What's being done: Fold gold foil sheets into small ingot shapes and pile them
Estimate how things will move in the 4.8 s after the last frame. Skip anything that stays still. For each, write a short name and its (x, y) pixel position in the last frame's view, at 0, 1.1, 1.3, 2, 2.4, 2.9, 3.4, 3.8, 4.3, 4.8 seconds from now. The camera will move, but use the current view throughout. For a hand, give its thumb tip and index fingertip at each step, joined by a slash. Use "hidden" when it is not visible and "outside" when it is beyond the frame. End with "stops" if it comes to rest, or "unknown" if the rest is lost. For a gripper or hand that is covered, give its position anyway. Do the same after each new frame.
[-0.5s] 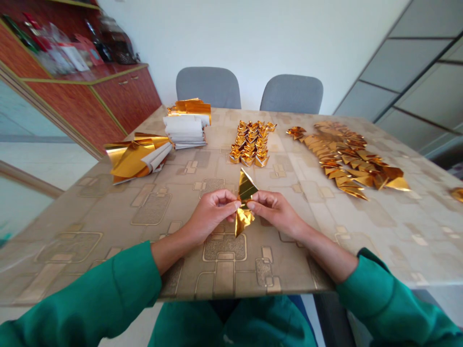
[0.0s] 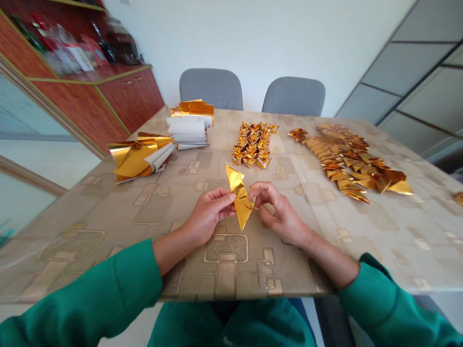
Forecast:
left hand: (240, 196)/(233, 199) (242, 201)/(239, 203) (243, 201)/(239, 203) (249, 206)/(247, 212) (250, 210)/(248, 212) (247, 207)/(246, 208) (249, 207)/(246, 208) (246, 205)/(241, 208) (247, 206)/(242, 201) (242, 200)/(236, 198)
right hand: (255, 208)/(249, 191) (252, 208)/(249, 209) (254, 199)/(257, 206) (248, 206)/(253, 210) (247, 209)/(251, 211) (250, 202)/(256, 208) (250, 202)/(257, 207) (246, 209)/(252, 200) (241, 213)/(250, 199) (260, 191)/(254, 198)

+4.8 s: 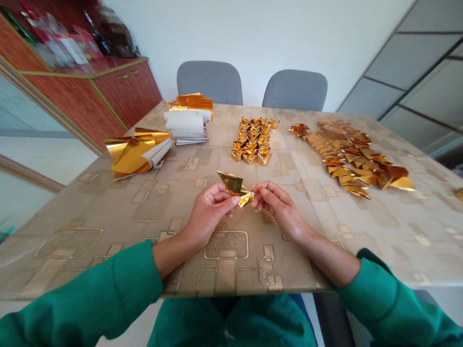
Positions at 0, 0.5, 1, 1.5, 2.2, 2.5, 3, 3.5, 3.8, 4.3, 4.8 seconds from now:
gold foil ingot: (238, 190) (240, 190) (240, 191) (241, 191) (245, 198) (244, 196) (240, 200) (241, 197) (244, 201) stops
left hand: (243, 197)/(236, 195) (246, 201)/(227, 200) (247, 204)/(239, 196) (244, 204)/(242, 195) (236, 202)/(241, 202) (235, 197)/(237, 198) (237, 197)/(232, 196) (242, 200)/(235, 202) (241, 202)/(237, 199) (246, 204)/(238, 206) (247, 201)/(240, 201)
right hand: (260, 188)/(255, 194) (247, 201)/(254, 206) (246, 204)/(255, 196) (254, 197)/(258, 189) (254, 199)/(254, 202) (255, 196)/(253, 190) (256, 208)/(238, 199) (251, 212)/(244, 209) (250, 217)/(240, 212) (246, 205)/(253, 211) (249, 206)/(257, 210)

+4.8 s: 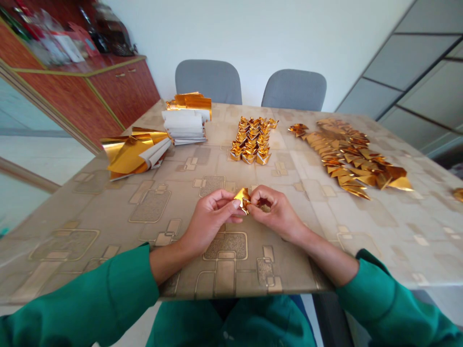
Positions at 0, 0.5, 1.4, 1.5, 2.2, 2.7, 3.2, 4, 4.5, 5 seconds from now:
right hand: (248, 206)/(256, 211) (251, 206)/(257, 211) (246, 208)/(251, 210) (249, 205)/(249, 204) (252, 203)/(256, 199) (253, 202)/(254, 202) (251, 201)/(254, 205) (254, 197)/(256, 190) (251, 198)/(257, 204) (248, 204)/(253, 211)

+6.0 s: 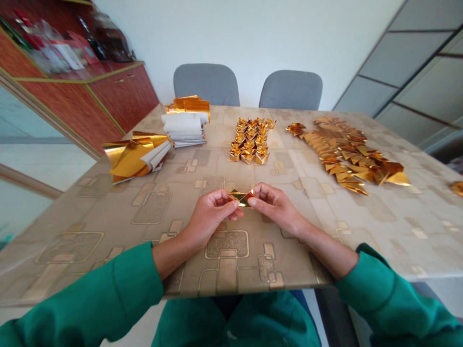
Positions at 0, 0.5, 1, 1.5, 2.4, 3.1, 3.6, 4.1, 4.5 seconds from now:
gold foil ingot: (241, 198) (242, 199) (244, 204) (248, 190) (244, 196) (251, 216) (247, 215) (251, 212) (247, 212)
left hand: (243, 201)/(236, 205) (245, 201)/(237, 206) (244, 199)/(239, 203) (237, 193)/(234, 194) (243, 199)/(238, 199) (249, 211)/(248, 213) (247, 212)/(248, 215) (245, 212)/(240, 210) (245, 207)/(242, 200)
right hand: (248, 200)/(253, 202) (248, 200)/(255, 206) (248, 201)/(253, 209) (256, 191)/(260, 194) (249, 203)/(257, 205) (252, 206)/(263, 217) (257, 204)/(257, 216) (255, 205)/(267, 215) (254, 202)/(266, 214)

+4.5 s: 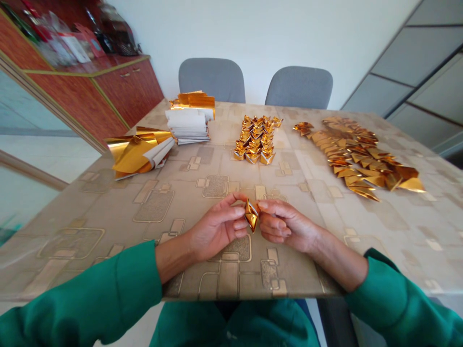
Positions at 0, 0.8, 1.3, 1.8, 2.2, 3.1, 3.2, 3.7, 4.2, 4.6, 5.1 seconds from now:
gold foil ingot: (251, 215) (250, 210) (248, 197) (246, 199) (295, 151) (276, 125) stops
gold foil sheet with white back: hidden hidden hidden hidden hidden hidden hidden (145, 154) (141, 148) (205, 164) (260, 190)
left hand: (250, 211)/(247, 202) (248, 206)/(248, 201) (252, 210)/(245, 195) (251, 215)/(243, 197) (217, 209)/(223, 199) (133, 162)/(120, 146) (138, 165)/(133, 154) (151, 171)/(150, 170) (140, 159)/(135, 162) (181, 158)/(176, 155) (233, 202)/(236, 174)
right hand: (259, 205)/(271, 218) (259, 203)/(270, 214) (262, 194)/(258, 196) (256, 204)/(256, 202) (303, 153)/(300, 154) (286, 121)/(282, 119) (288, 123)/(285, 120) (296, 164)/(292, 161) (276, 185)/(272, 182) (268, 196)/(255, 180) (271, 195)/(270, 178)

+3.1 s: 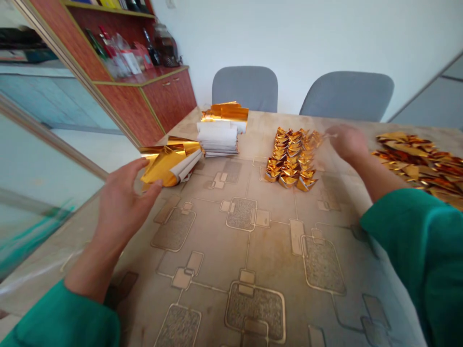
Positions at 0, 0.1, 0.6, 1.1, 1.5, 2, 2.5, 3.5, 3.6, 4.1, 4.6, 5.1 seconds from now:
gold foil sheet with white back: hidden hidden (174, 166) (171, 161) (239, 195) (301, 234) (294, 230) (287, 245) (287, 241) (283, 229) stops
left hand: (160, 178)/(151, 160) (165, 181)/(162, 166) (177, 186)/(176, 183) (168, 175)/(163, 175) (213, 193)/(207, 188) (269, 253)/(276, 213) (261, 241)/(279, 222) (261, 255)/(272, 248) (261, 252)/(267, 248) (255, 234)/(255, 227) (265, 254)/(285, 244) (273, 287)/(282, 242)
right hand: (331, 137)/(326, 134) (335, 140)/(330, 136) (357, 204)/(348, 196) (331, 236)/(320, 226) (327, 264)/(301, 226) (321, 248)/(314, 216) (320, 241)/(318, 201) (313, 307)/(299, 257) (313, 281)/(305, 264) (303, 229)/(312, 238) (303, 225)/(312, 235) (303, 223)/(311, 232)

